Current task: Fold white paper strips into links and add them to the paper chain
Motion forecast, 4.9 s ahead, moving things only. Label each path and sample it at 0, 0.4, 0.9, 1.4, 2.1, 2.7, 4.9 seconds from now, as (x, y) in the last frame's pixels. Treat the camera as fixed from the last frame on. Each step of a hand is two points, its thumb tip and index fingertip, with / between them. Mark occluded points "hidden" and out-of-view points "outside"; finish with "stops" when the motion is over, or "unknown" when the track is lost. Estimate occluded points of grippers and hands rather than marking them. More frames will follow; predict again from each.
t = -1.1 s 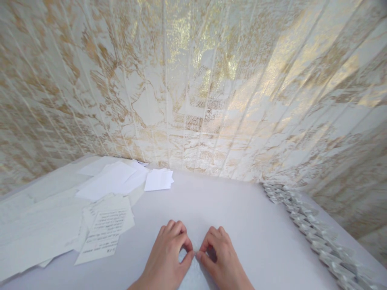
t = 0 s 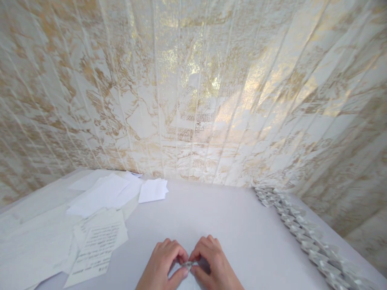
small folded paper link: (188, 264) (188, 265) (191, 248) (192, 256) (189, 256) (189, 257) (272, 203)
left hand: (182, 270)/(184, 268) (185, 258)/(183, 267) (183, 243)/(181, 254) (188, 262)/(188, 257) (186, 256)/(183, 266) (180, 263)/(187, 257) unknown
right hand: (197, 268)/(191, 265) (193, 263)/(190, 267) (201, 242)/(201, 251) (189, 257)/(190, 262) (195, 251)/(192, 255) (196, 252)/(193, 251) (271, 207)/(272, 202)

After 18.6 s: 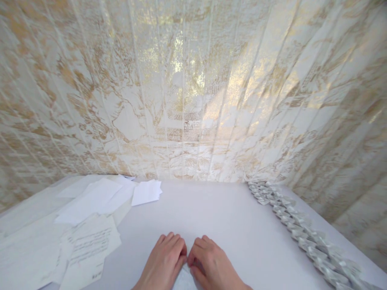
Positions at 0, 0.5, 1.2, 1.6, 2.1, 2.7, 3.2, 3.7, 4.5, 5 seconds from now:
printed white paper sheet: (187, 259) (190, 255) (190, 253) (190, 257) (188, 257) (184, 256) (189, 255) (187, 249) (188, 251) (185, 248)
left hand: (184, 254)/(184, 261) (186, 255)/(185, 261) (183, 254)/(186, 258) (183, 252)/(186, 258) (185, 253)/(186, 258) (170, 254)/(180, 251) (181, 265)/(186, 268) (179, 251)/(186, 257) (184, 254)/(188, 259) (182, 252)/(183, 258)
right hand: (198, 266)/(189, 268) (193, 265)/(192, 273) (195, 269)/(190, 269) (189, 267)/(187, 272) (193, 270)/(189, 271) (192, 264)/(190, 273) (192, 263)/(189, 275) (201, 258)/(187, 255) (201, 264)/(190, 255) (190, 250)/(187, 255)

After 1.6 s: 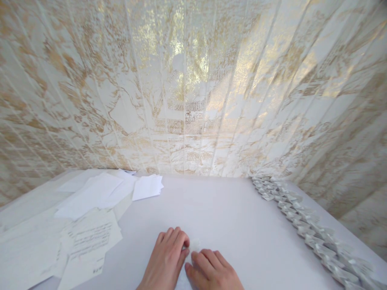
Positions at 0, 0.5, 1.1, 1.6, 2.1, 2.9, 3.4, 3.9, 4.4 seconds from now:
printed white paper sheet: (192, 252) (190, 252) (186, 251) (190, 251) (188, 244) (190, 247) (186, 244) (185, 249) (186, 248)
left hand: (185, 248)/(188, 253) (186, 248)/(188, 253) (172, 250)/(182, 246) (183, 260)/(188, 263) (181, 246)/(188, 252) (186, 249)/(190, 255) (184, 248)/(185, 253) (181, 260)/(182, 256) (181, 261)/(184, 254)
right hand: (190, 263)/(188, 267) (195, 266)/(191, 267) (194, 261)/(192, 268) (194, 259)/(191, 270) (204, 254)/(189, 251) (203, 259)/(191, 251) (192, 246)/(189, 251) (193, 254)/(187, 252) (192, 255)/(185, 249)

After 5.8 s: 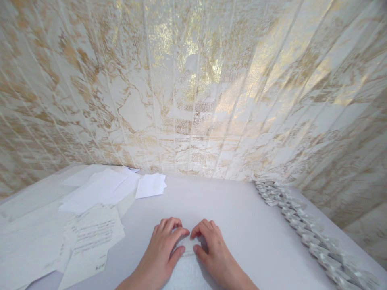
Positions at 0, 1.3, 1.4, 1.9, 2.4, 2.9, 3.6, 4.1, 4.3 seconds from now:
left hand: (181, 247)/(190, 239) (182, 254)/(184, 256) (182, 250)/(183, 255) (182, 242)/(181, 249) (180, 240)/(181, 244) (179, 240)/(182, 243) (177, 241)/(184, 242) (186, 248)/(189, 249) (186, 246)/(187, 251)
right hand: (203, 248)/(193, 242) (204, 253)/(196, 249) (200, 249)/(197, 250) (198, 239)/(197, 244) (198, 239)/(198, 243) (198, 238)/(197, 239) (205, 242)/(198, 254) (201, 243)/(189, 244) (196, 247)/(188, 248)

